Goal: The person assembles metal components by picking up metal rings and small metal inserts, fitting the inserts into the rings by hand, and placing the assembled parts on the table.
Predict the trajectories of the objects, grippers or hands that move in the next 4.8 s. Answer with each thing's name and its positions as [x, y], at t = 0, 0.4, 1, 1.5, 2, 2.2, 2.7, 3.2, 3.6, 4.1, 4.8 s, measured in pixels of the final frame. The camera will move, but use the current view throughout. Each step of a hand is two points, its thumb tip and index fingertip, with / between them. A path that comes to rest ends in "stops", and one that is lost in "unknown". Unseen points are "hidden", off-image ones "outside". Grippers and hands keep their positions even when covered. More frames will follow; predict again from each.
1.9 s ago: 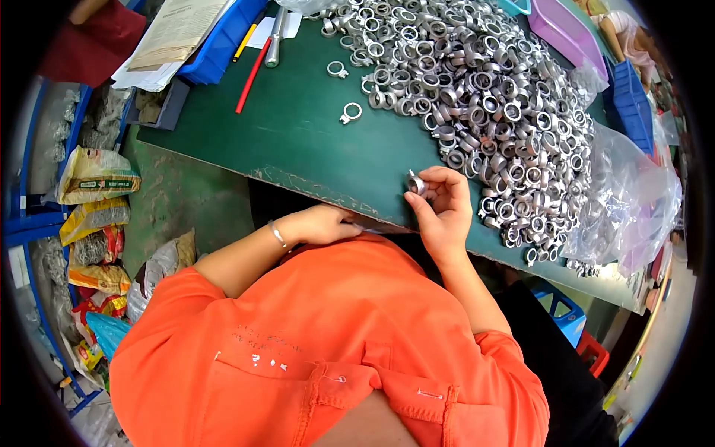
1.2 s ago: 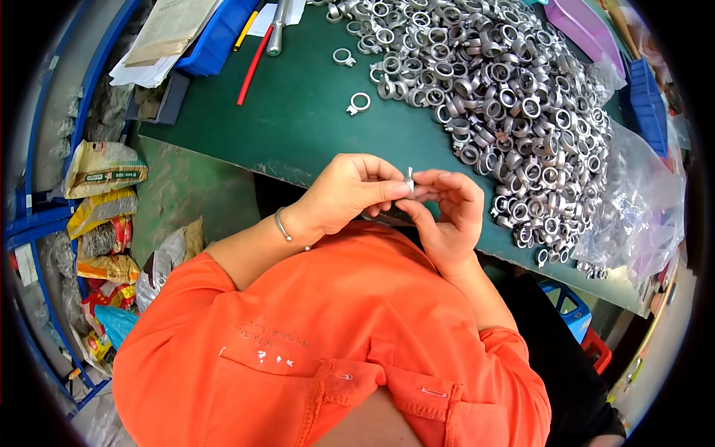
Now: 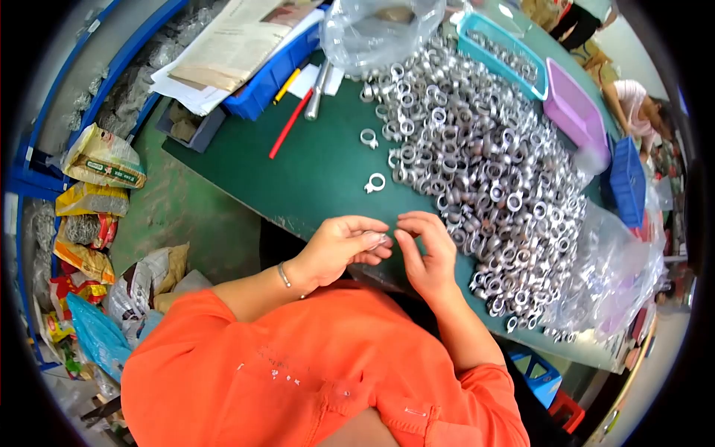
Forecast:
silver metal ring: [378, 239] [363, 220] [394, 232] [395, 239] [355, 234] [358, 239] [367, 252] [369, 248] [372, 260] hidden hidden
silver metal ring: [375, 182] [386, 210] [400, 215] [400, 215] [395, 231] [392, 243] [401, 252] [409, 252] [388, 246] [374, 245] [371, 247]
silver metal ring: hidden hidden hidden hidden hidden hidden hidden hidden [448, 220] [409, 244] [403, 255]
left hand: [375, 235]/[383, 230] [360, 222]/[363, 215] [383, 224]/[392, 224] [385, 240]/[391, 227] [374, 237]/[379, 234] [383, 241]/[386, 246] [390, 260]/[389, 258] [392, 250]/[394, 251] [387, 248]/[396, 242] [397, 252]/[399, 249] [397, 255]/[397, 249]
right hand: [398, 234]/[403, 227] [392, 216]/[398, 214] [390, 247]/[393, 242] [398, 248]/[409, 247] [398, 240]/[397, 240] [394, 253]/[393, 252] [420, 248]/[410, 240] [406, 266]/[421, 246] [444, 225]/[451, 215] [402, 253]/[416, 249] [397, 268]/[405, 261]

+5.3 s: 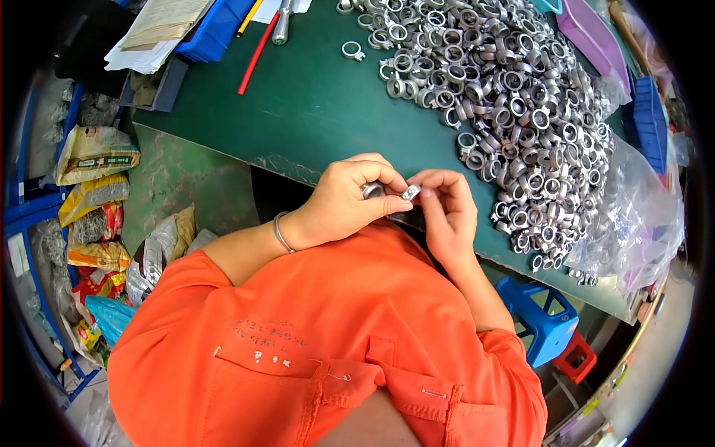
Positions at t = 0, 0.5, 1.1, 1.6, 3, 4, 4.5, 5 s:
silver metal ring: [411, 192] [398, 190] [378, 167] [382, 189] hidden hidden hidden hidden
silver metal ring: [466, 142] [466, 142] [419, 171] [414, 181] [336, 206] hidden hidden hidden
silver metal ring: hidden hidden hidden hidden [463, 170] [432, 191] [431, 176] hidden
left hand: [404, 206]/[403, 190] [390, 171]/[402, 183] [401, 173]/[403, 175] [407, 200]/[407, 190] [344, 186]/[353, 188] [419, 207]/[421, 197] [399, 156]/[417, 156] [401, 181]/[392, 187]
right hand: [422, 188]/[424, 184] [442, 171]/[444, 162] [426, 184]/[421, 168] [413, 197]/[417, 167] [470, 177]/[477, 165] [455, 199]/[458, 199] [429, 194]/[435, 183] [479, 121]/[481, 118]

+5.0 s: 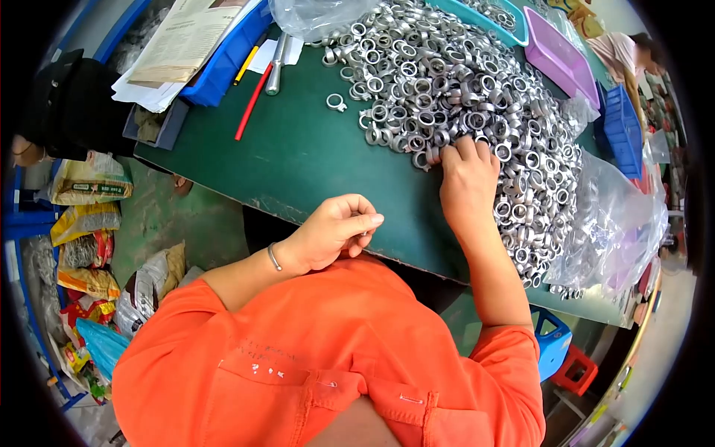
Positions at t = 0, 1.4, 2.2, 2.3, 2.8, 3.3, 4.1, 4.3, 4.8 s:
silver metal ring: hidden [392, 219] [365, 210] [367, 211] [370, 207] [375, 207] [369, 202] [368, 201] [365, 197]
silver metal ring: hidden [423, 183] [410, 211] [406, 216] [410, 219] [411, 203] [404, 195] stops
left hand: [377, 218]/[371, 224] [381, 213]/[392, 212] [390, 209]/[392, 212] [394, 212]/[395, 215] [400, 213]/[396, 221] [402, 219]/[401, 211] [395, 210]/[399, 201] [394, 211]/[399, 203] [390, 197]/[392, 201]
right hand: [446, 161]/[447, 158] [396, 226]/[404, 218] [403, 222]/[414, 205] [403, 221]/[415, 208] [395, 232]/[405, 220] [408, 221]/[419, 195] [423, 197]/[409, 186] [421, 200]/[407, 186] [394, 216]/[407, 205]

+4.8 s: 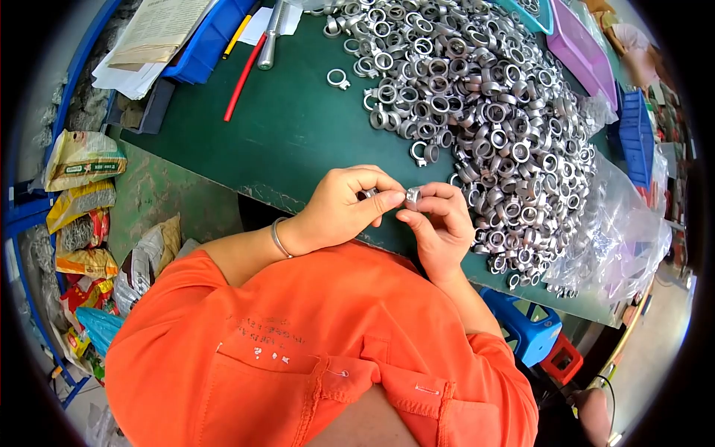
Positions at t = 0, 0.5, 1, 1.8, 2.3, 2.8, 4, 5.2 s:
silver metal ring: [368, 193] [366, 198] [349, 175] [351, 178] [355, 186] [369, 212] [353, 254] hidden
silver metal ring: [412, 198] [409, 200] [420, 177] hidden hidden hidden hidden hidden
silver metal ring: hidden hidden hidden [422, 161] [404, 182] [409, 210] [367, 271] hidden
silver metal ring: hidden hidden hidden hidden [428, 158] [428, 158] [428, 163] [401, 264]
left hand: [396, 195]/[398, 198] [395, 199]/[400, 199] [377, 172]/[378, 179] [376, 179]/[377, 180] [383, 184]/[384, 186] [396, 220]/[399, 213] [369, 269]/[367, 266] [391, 265]/[394, 261]
right hand: [399, 214]/[414, 204] [396, 212]/[410, 204] [415, 185]/[424, 167] [419, 175]/[425, 163] [406, 193]/[405, 190] [422, 213]/[418, 202] [428, 176]/[436, 167] [403, 266]/[411, 241]

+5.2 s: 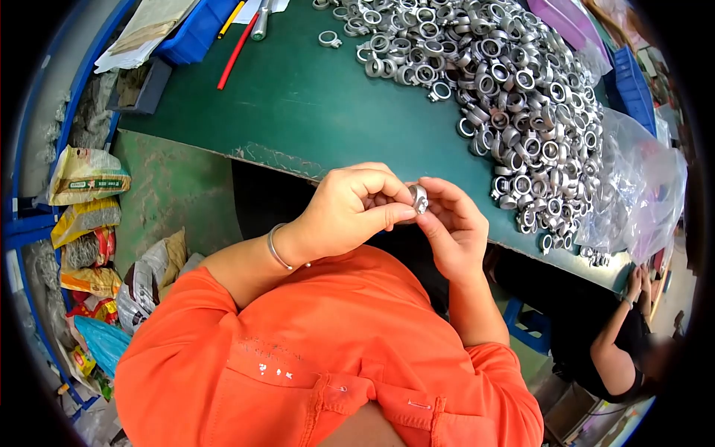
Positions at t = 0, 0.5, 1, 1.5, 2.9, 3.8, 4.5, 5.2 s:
silver metal ring: [418, 199] [414, 197] [392, 182] [349, 159] [350, 177] [339, 158] hidden hidden
silver metal ring: [440, 91] [440, 91] [440, 91] [414, 114] [406, 166] [361, 153] [370, 236] hidden
silver metal ring: hidden hidden hidden hidden hidden hidden [445, 176] [405, 217]
small bunch of metal rings: hidden hidden hidden hidden hidden [392, 78] [421, 133] [421, 133]
left hand: [406, 210]/[409, 204] [405, 204]/[405, 202] [377, 158]/[399, 162] [377, 161]/[381, 157] [387, 172]/[392, 166] [363, 169]/[370, 131] [368, 240]/[383, 232] [393, 235]/[394, 226]
right hand: [421, 214]/[426, 179] [429, 195]/[409, 182] [407, 203]/[395, 194] [427, 129]/[427, 120] [417, 172]/[420, 153] [385, 108]/[382, 81] [448, 187]/[460, 172] [416, 224]/[431, 191]

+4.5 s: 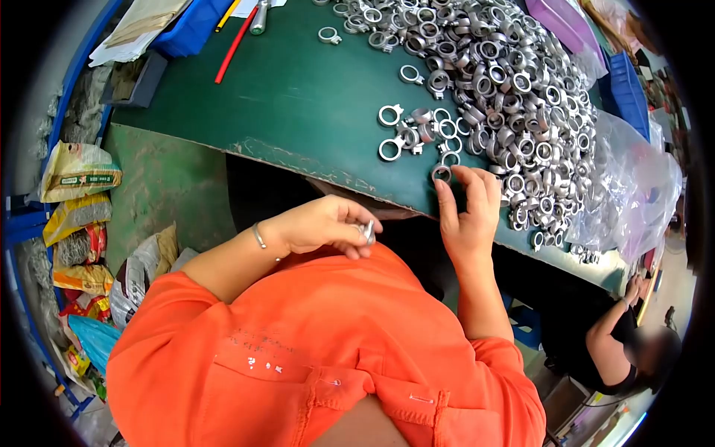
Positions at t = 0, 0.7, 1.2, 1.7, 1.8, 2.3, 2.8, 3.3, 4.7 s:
silver metal ring: [441, 174] [403, 214] [405, 219] [405, 216] [406, 215] [436, 95] hidden hidden hidden
silver metal ring: [450, 160] [450, 160] [450, 160] [450, 160] [450, 160] [450, 160] [450, 160] [433, 179] [365, 181]
left hand: [365, 236]/[379, 228] [391, 231]/[393, 222] [390, 230]/[396, 224] [390, 230]/[395, 223] [390, 228]/[395, 221] [381, 156]/[382, 151] [378, 152]/[379, 148] [394, 183]/[395, 175] [382, 190]/[388, 178]
right hand: [444, 184]/[456, 171] [414, 221]/[429, 189] [399, 235]/[405, 207] [399, 233]/[406, 208] [398, 232]/[405, 206] [433, 107]/[431, 80] [485, 81]/[483, 76] [432, 191]/[440, 177] [402, 176]/[410, 165]

